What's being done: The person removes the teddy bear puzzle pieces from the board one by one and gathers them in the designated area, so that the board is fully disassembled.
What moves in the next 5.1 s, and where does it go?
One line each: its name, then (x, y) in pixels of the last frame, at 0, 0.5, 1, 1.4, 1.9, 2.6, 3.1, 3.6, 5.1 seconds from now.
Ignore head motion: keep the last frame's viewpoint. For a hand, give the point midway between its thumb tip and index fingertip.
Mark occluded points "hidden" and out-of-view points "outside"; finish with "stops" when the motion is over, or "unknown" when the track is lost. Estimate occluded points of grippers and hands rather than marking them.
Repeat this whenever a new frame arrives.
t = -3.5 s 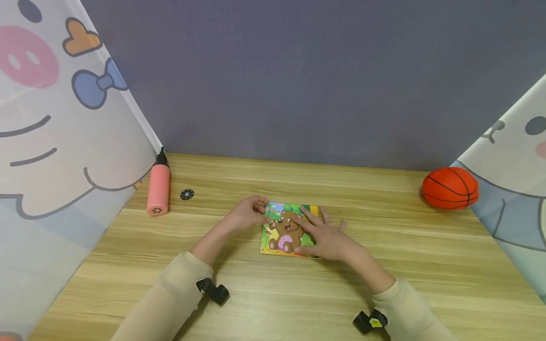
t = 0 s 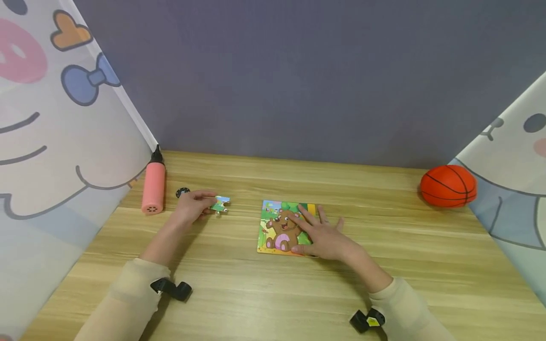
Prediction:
blue and green corner puzzle piece: (220, 204) (203, 205) (194, 206) stops
left hand: (212, 199) (193, 201) (185, 201) (184, 203) (196, 200) (237, 206) (258, 210) (275, 213) (281, 220)

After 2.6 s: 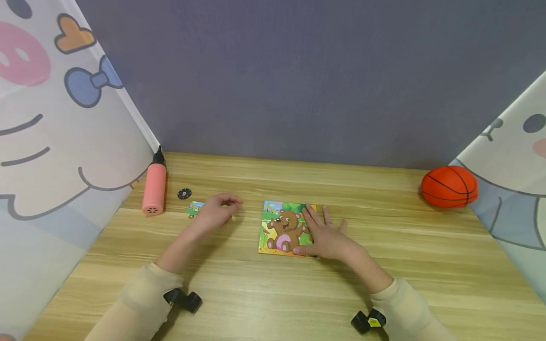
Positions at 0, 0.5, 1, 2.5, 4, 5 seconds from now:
green and brown bear-head puzzle piece: (290, 210) (290, 210) (290, 210) (290, 210) (285, 209) (254, 209)
left hand: (238, 207) (259, 210) (277, 213) (282, 220) (276, 210) (244, 210)

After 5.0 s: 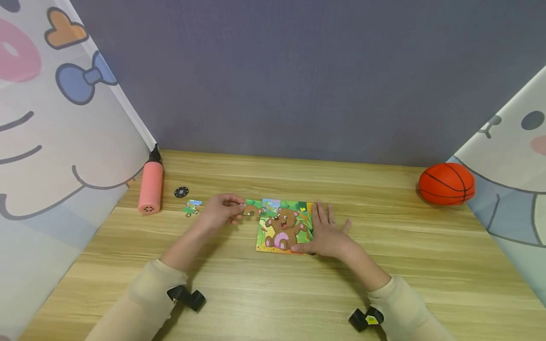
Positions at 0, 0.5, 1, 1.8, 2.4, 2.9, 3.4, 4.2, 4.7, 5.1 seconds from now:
green and brown bear-head puzzle piece: (252, 207) (239, 208) (226, 208) (213, 207) stops
left hand: (242, 208) (226, 209) (213, 208) (199, 207) (197, 206) (223, 202) (261, 209) (293, 214) (298, 213) (298, 213)

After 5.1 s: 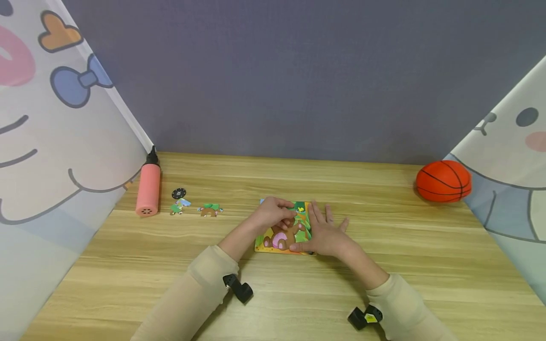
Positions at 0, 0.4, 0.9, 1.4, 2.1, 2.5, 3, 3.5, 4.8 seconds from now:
green and orange corner puzzle piece: (302, 209) (301, 209) (302, 209) (300, 208) (283, 200) (270, 202) (256, 207) (244, 209) hidden
left hand: (296, 213) (296, 212) (297, 211) (296, 210) (276, 199) (262, 202) (246, 207) (233, 210) (256, 219)

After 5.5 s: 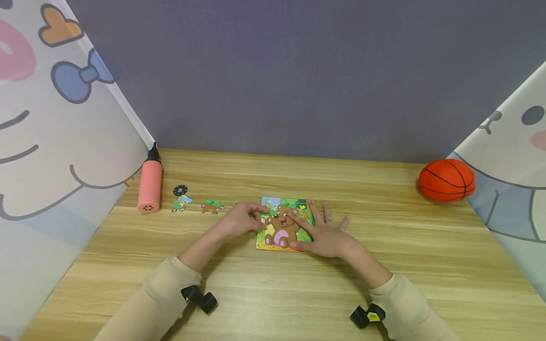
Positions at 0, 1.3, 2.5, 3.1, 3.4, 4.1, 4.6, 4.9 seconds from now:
brown and yellow bear-paw puzzle piece: (270, 222) (269, 220) (250, 215) (228, 215) (216, 216) (197, 221) (183, 223) (177, 223)
left hand: (267, 224) (266, 220) (241, 213) (216, 212) (204, 213) (183, 217) (168, 219) (164, 217)

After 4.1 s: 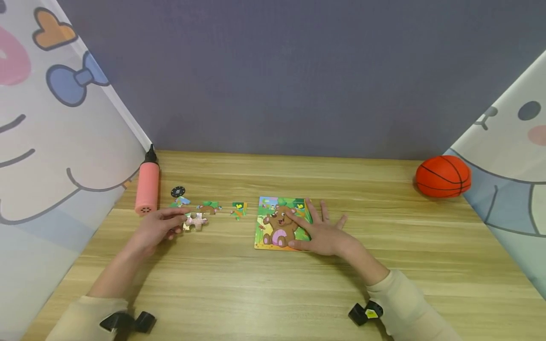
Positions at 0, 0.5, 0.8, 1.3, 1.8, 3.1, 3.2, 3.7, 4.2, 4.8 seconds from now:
brown and yellow bear-paw puzzle piece: (195, 222) (180, 224) (175, 224) stops
left hand: (181, 218) (166, 221) (162, 219) (158, 218) (170, 217) (251, 220) (255, 220) (271, 220) (281, 219) (285, 221)

